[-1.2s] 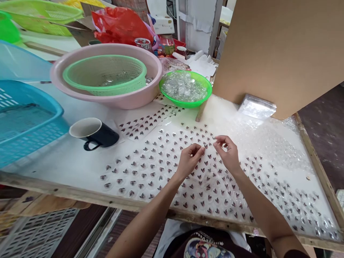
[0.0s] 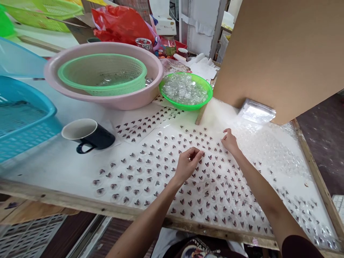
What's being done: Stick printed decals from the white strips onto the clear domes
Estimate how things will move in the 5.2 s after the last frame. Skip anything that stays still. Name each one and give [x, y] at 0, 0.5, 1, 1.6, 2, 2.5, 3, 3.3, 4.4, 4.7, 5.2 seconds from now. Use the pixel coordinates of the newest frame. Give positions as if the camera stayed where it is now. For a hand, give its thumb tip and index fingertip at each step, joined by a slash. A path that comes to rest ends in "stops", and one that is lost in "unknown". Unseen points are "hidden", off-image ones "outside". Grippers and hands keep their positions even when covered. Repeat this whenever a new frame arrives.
white decal strip: [204, 166] [205, 167] [204, 166] [203, 167] [200, 173] [199, 175] [195, 174] [194, 174] [195, 174] [196, 173] [200, 173]
left hand: [203, 152]/[200, 160] [204, 152]/[201, 160] [204, 152]/[201, 160] [205, 153]/[203, 156] [204, 152]/[202, 156] [204, 152]/[200, 159] [200, 150]/[198, 157] [200, 149]/[197, 157] [200, 150]/[197, 157] [199, 149]/[197, 157] [204, 153]/[203, 152]
right hand: [224, 141]/[223, 133] [226, 143]/[226, 145] [224, 146]/[225, 145] [209, 156]/[211, 158] [212, 156]/[212, 158] [209, 151]/[214, 143] [224, 133]/[232, 127] [223, 134]/[228, 128] [218, 139]/[217, 140] [218, 138]/[216, 137] [209, 154]/[209, 158]

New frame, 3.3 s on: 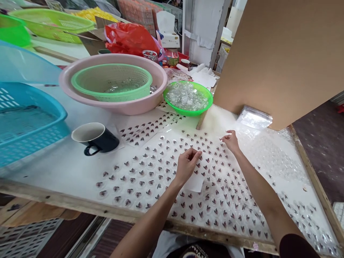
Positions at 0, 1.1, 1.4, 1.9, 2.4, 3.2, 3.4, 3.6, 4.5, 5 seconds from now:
white decal strip: [196, 176] [196, 176] [197, 176] [201, 175] [203, 179] [200, 176] stops
right hand: [223, 139]/[227, 133] [218, 144]/[217, 145] [217, 143]/[216, 141] [210, 157]/[210, 161] [211, 159]/[211, 158] [211, 150]/[214, 144] [220, 140]/[225, 135] [218, 136]/[221, 130] [217, 131]/[217, 132] [214, 134]/[213, 135]

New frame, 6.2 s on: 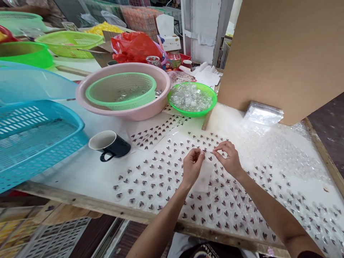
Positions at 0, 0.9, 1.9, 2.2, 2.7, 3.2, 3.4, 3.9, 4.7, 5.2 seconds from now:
white decal strip: [203, 174] [204, 172] [201, 180] [203, 178] [203, 173] [203, 171] [204, 174] [207, 174] [206, 173] [205, 167]
left hand: [204, 152]/[203, 155] [205, 152]/[204, 157] [205, 157]/[208, 157] [201, 156]/[204, 159] [198, 152]/[199, 154] [200, 153]/[200, 155] [200, 153]/[201, 156] [198, 153]/[199, 152] [199, 153]/[199, 151] [199, 152]/[198, 149]
right hand: [215, 150]/[214, 151] [207, 152]/[208, 139] [213, 162]/[211, 145] [209, 165]/[208, 148] [226, 129]/[231, 120] [225, 133]/[225, 121] [225, 133]/[225, 122] [220, 126]/[218, 127] [219, 128]/[218, 128] [206, 154]/[209, 152]

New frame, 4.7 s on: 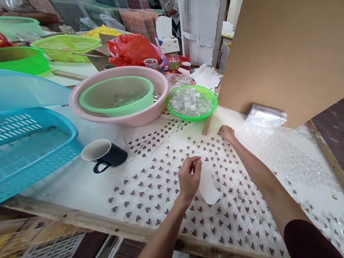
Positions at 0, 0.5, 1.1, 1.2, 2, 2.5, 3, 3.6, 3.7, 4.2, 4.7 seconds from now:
white decal strip: [208, 184] [207, 177] [205, 188] [206, 185] [207, 186] [206, 189] stops
left hand: [200, 161]/[201, 160] [200, 161]/[199, 157] [204, 162]/[203, 164] [203, 162]/[202, 165] [204, 161]/[201, 170] stops
right hand: [220, 132]/[219, 132] [208, 162]/[210, 160] [211, 160]/[215, 167] [210, 161]/[212, 165] [216, 156]/[215, 155] [222, 150]/[228, 139] [242, 153]/[245, 146] [240, 154]/[240, 146] [240, 154]/[241, 146] [245, 157]/[245, 159] [244, 162]/[244, 163]

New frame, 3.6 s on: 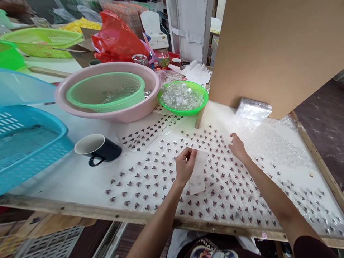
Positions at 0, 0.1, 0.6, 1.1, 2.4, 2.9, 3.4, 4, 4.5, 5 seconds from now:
white decal strip: [198, 172] [198, 172] [198, 172] [198, 173] [244, 186] hidden hidden hidden hidden hidden
white decal strip: [149, 132] [149, 132] [149, 132] [149, 132] [149, 132] [149, 132] [149, 132] [149, 132] [154, 129] [162, 126]
left hand: [195, 150]/[193, 159] [195, 150]/[193, 159] [196, 149]/[194, 159] [195, 150]/[194, 159] [224, 166]/[220, 165] [241, 170]/[237, 169] [232, 166]/[229, 166] [169, 150]/[167, 148] [146, 146]/[141, 142] [144, 135]/[141, 133]
right hand: [230, 145]/[230, 137] [230, 145]/[231, 137] [235, 147]/[235, 149] [234, 151]/[234, 153] [241, 179]/[238, 181] unknown

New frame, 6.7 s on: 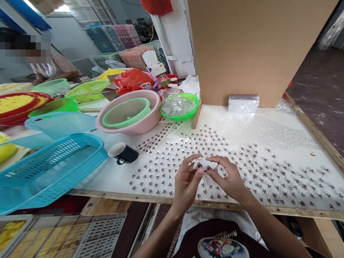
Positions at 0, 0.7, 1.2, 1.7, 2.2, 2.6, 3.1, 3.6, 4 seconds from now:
white decal strip: [205, 166] [212, 191] [203, 190] [197, 198] [195, 188] [190, 188] [191, 186] [195, 188] [196, 188]
left hand: [203, 169]/[200, 155] [207, 169]/[207, 170] [206, 166]/[203, 175] [212, 171]/[206, 180] [202, 171]/[198, 179] [196, 172]/[193, 180] [198, 171]/[194, 179] stops
right hand: [207, 172]/[205, 161] [215, 169]/[214, 167] [216, 168]/[215, 167] [214, 168]/[216, 158] [235, 139]/[242, 133] [233, 140]/[235, 132] [233, 141]/[233, 134] [240, 139]/[240, 140] [238, 142]/[237, 141]

